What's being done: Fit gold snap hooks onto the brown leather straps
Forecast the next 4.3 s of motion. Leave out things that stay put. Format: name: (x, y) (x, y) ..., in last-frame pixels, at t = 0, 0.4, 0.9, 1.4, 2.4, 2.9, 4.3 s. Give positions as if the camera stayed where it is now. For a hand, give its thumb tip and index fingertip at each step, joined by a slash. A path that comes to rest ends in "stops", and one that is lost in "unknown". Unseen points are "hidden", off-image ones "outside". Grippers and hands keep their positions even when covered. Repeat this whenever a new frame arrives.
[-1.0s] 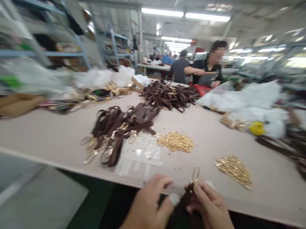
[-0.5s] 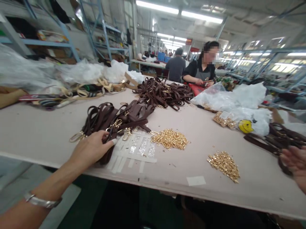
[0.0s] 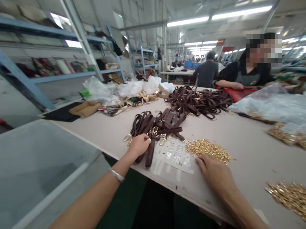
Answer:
brown leather strap with gold snap hook: (142, 151) (146, 158) (185, 179) (201, 195) (206, 193) (210, 191) (210, 194)
left hand: (149, 140)/(149, 140) (152, 153)/(155, 144) (187, 185)/(195, 183) (214, 208)/(217, 197) (214, 199)/(222, 195) (215, 194)/(225, 204) (217, 204)/(227, 191)
right hand: (199, 159)/(199, 161) (203, 166)/(198, 167) (215, 179)/(214, 176) (213, 202)/(215, 203) (218, 203)/(208, 197) (218, 201)/(205, 190) (218, 200)/(215, 197)

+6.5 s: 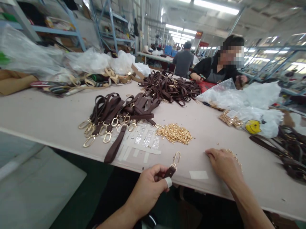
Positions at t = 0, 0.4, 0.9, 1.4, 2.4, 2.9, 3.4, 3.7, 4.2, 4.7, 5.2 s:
brown leather strap with gold snap hook: (115, 146) (115, 146) (115, 146) (115, 146) (115, 145) (113, 146) (149, 158) (164, 168) (167, 168) (165, 165) (169, 171)
left hand: (175, 181)/(175, 174) (175, 178)/(176, 171) (170, 177)/(178, 172) (177, 180)/(178, 181) (122, 131)/(117, 126) (121, 134)/(122, 134) (151, 162)/(156, 154) (166, 172)/(173, 163) (164, 175)/(174, 166) (163, 168)/(165, 161) (172, 179)/(175, 171)
right hand: (210, 153)/(207, 152) (188, 167)/(189, 164) (178, 174)/(180, 171) (180, 178)/(183, 163) (295, 157)/(289, 158) (171, 149)/(169, 142) (169, 164)/(168, 164) (169, 171)/(168, 170) (168, 171)/(172, 171) (209, 152)/(209, 149) (216, 150)/(212, 148)

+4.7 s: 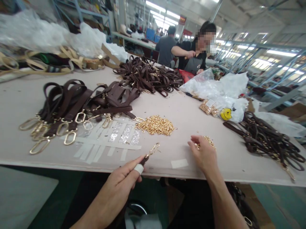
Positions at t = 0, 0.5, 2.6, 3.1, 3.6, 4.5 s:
brown leather strap with gold snap hook: (142, 163) (147, 168) (149, 177) hidden hidden hidden
left hand: (141, 166)/(145, 157) (151, 176)/(155, 167) (150, 185)/(152, 180) (102, 147)/(106, 139) (69, 133)/(67, 127) (68, 145)/(73, 144)
right hand: (188, 143)/(189, 139) (195, 140)/(192, 138) unknown

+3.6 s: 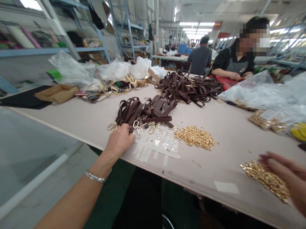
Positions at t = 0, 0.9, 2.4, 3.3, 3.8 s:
brown leather strap with gold snap hook: (130, 125) (131, 129) (178, 168) (183, 168) (199, 171)
left hand: (131, 134)/(130, 129) (131, 142)/(133, 142) (178, 188)/(180, 189) (184, 189)/(186, 185) (197, 196)/(202, 189)

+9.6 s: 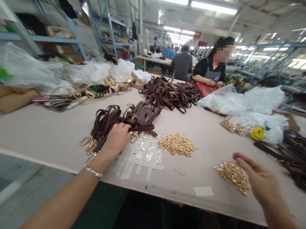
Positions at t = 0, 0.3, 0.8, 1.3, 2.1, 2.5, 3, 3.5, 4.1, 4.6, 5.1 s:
brown leather strap with gold snap hook: hidden (129, 125) (140, 139) (155, 158) (169, 161) (172, 163) (174, 166) (182, 167) (184, 168) (177, 164) (177, 163)
left hand: (130, 132)/(132, 129) (129, 131)/(131, 130) (140, 155)/(143, 148) (150, 177)/(151, 175) (160, 181)/(167, 174) (164, 184)/(172, 175) (166, 187)/(173, 176) (169, 184)/(173, 172) (169, 182)/(174, 175) (178, 189)/(176, 175) (172, 190)/(178, 180)
right hand: (229, 161)/(226, 156) (200, 151)/(196, 146) (200, 153)/(196, 148) (202, 159)/(199, 155) (173, 182)/(172, 178) (167, 185)/(168, 182) (169, 187)/(170, 187) (184, 179)/(186, 179) (217, 167)/(215, 165) (184, 188)/(186, 187) (175, 185)/(177, 183)

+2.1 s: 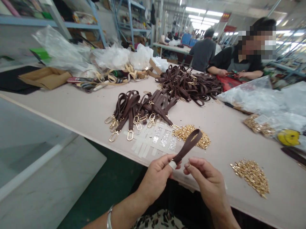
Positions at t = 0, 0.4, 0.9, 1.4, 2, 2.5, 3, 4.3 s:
brown leather strap with gold snap hook: (186, 148) (189, 150) (191, 153) (198, 155) (200, 156) (193, 151) (194, 151) (206, 161)
left hand: (176, 163)/(183, 158) (181, 167)/(188, 160) (182, 169)/(189, 161) (184, 167)/(188, 158) (186, 165)/(189, 161) (194, 173)/(191, 162) (187, 174)/(193, 166) (184, 181)/(199, 173)
right hand: (189, 166)/(187, 163) (183, 168)/(182, 166) (185, 170)/(185, 171) (200, 166)/(201, 167) (233, 163)/(230, 161) (199, 174)/(201, 173) (190, 170)/(191, 169) (195, 177)/(203, 173)

